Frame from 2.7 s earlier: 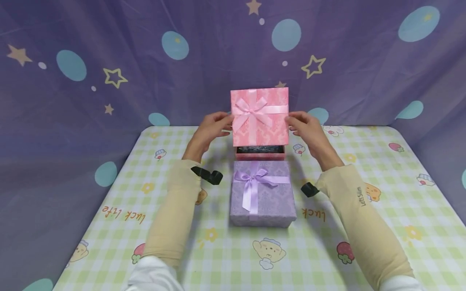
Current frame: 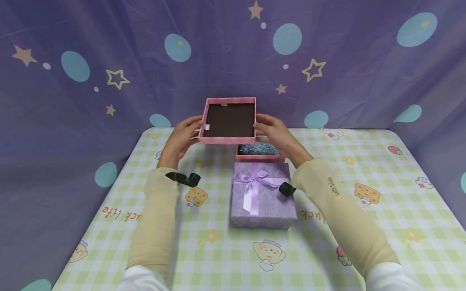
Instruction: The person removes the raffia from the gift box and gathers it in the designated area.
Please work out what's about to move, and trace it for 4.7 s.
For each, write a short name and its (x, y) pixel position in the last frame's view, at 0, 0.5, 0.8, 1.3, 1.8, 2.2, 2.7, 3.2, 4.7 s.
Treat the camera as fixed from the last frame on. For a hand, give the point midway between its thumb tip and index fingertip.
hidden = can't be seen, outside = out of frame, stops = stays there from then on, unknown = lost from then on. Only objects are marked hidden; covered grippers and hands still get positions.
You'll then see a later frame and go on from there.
pink gift box lid with ribbon: (229, 120) (217, 123) (211, 125) (203, 130) (198, 138) (197, 142) (194, 146) stops
left hand: (199, 119) (187, 123) (181, 125) (175, 130) (170, 139) (170, 143) (167, 148) (166, 147) (207, 121)
right hand: (249, 119) (235, 122) (228, 123) (218, 128) (209, 137) (210, 143) (206, 149) (204, 150) (235, 113)

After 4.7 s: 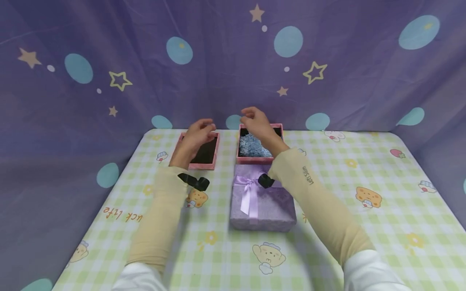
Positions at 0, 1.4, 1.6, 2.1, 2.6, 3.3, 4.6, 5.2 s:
bunch of light blue raffia: (255, 146) (255, 146) (253, 146) (251, 146) (255, 144) (259, 135) (278, 122) (292, 124)
left hand: (208, 123) (234, 141) stops
right hand: (236, 115) (249, 137) (247, 142) (249, 146) (252, 136) (259, 122) (287, 108) (301, 110)

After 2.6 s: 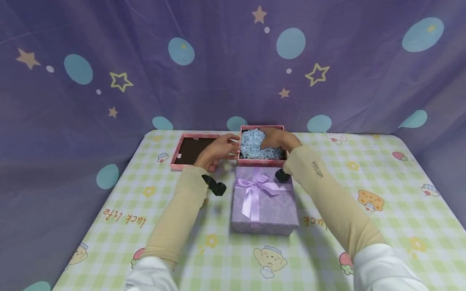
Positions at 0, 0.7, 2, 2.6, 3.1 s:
bunch of light blue raffia: (258, 145) (262, 137) (281, 123) (295, 126) (304, 129)
right hand: (253, 137) (261, 124) (289, 109) (303, 112) (313, 115)

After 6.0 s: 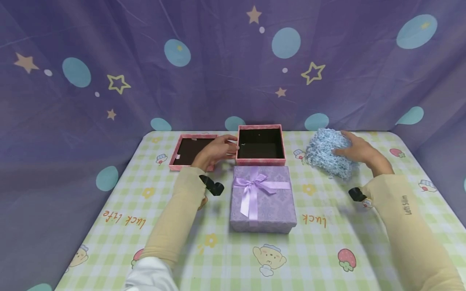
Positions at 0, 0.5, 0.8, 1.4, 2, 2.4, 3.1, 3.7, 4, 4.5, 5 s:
purple gift box lid with ribbon: (263, 196) (263, 196) (263, 196) (263, 196) (262, 194) (262, 194) (263, 191) (263, 188) (265, 181) (263, 156) (259, 134)
left hand: (233, 144) (231, 147) (228, 151) (230, 170) (230, 179) (229, 178) (229, 176) (228, 173) (228, 163) (225, 143) (217, 130)
right hand: (331, 139) (333, 127) (319, 129) (292, 163) (281, 184) (282, 183) (282, 181) (284, 178) (287, 165) (290, 146) (290, 136)

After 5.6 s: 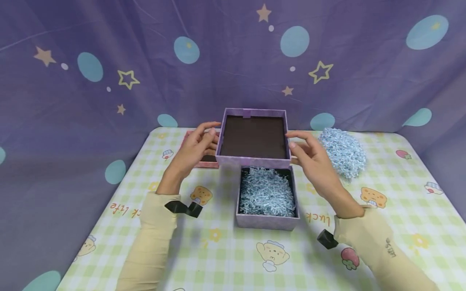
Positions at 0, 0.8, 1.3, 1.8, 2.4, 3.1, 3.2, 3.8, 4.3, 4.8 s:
purple gift box lid with ribbon: (254, 138) (220, 147) (203, 156) (189, 163) (181, 177) (182, 188) (183, 190) (183, 193) stops
left hand: (213, 127) (190, 140) (176, 149) (159, 154) (152, 169) (159, 182) (159, 184) (160, 186) (158, 188) (152, 179)
right hand: (283, 139) (249, 151) (230, 160) (213, 169) (203, 184) (203, 195) stops

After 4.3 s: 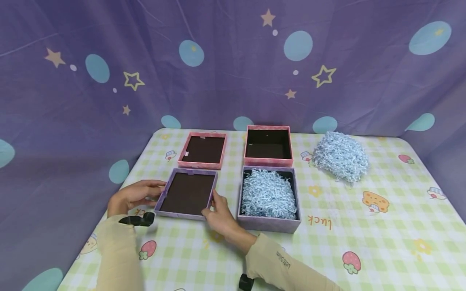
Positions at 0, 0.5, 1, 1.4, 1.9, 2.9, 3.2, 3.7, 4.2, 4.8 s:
bunch of light blue raffia: (268, 195) (268, 195) (268, 195) (268, 195) (268, 195) (258, 196) (257, 197) (266, 194) (279, 177) (344, 167)
left hand: (161, 188) (155, 179) (168, 159) (197, 157) (223, 164) (240, 175) stops
right hand: (203, 199) (203, 196) (195, 188) (209, 180) (247, 167) (251, 192) (251, 193) (257, 177) (280, 154) (349, 145)

